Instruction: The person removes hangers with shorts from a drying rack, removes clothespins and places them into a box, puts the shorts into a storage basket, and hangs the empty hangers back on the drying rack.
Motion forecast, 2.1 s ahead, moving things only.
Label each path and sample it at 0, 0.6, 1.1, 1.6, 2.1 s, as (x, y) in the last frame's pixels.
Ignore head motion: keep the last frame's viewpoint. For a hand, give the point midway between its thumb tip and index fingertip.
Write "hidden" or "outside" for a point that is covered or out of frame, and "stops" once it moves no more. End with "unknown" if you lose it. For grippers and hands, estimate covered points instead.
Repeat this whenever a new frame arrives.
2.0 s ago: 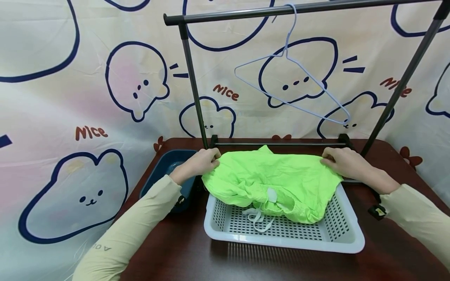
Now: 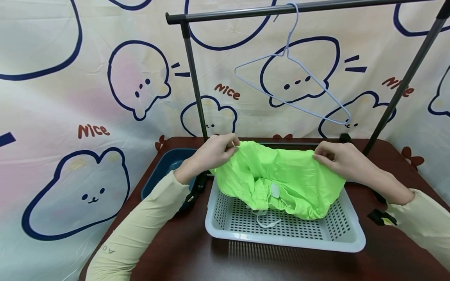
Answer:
neon green shorts: (279, 178) (285, 183) (288, 187) (286, 191) hidden
left hand: (234, 148) (248, 156) (260, 178) (261, 198) unknown
right hand: (311, 158) (311, 165) (312, 177) (311, 192) unknown

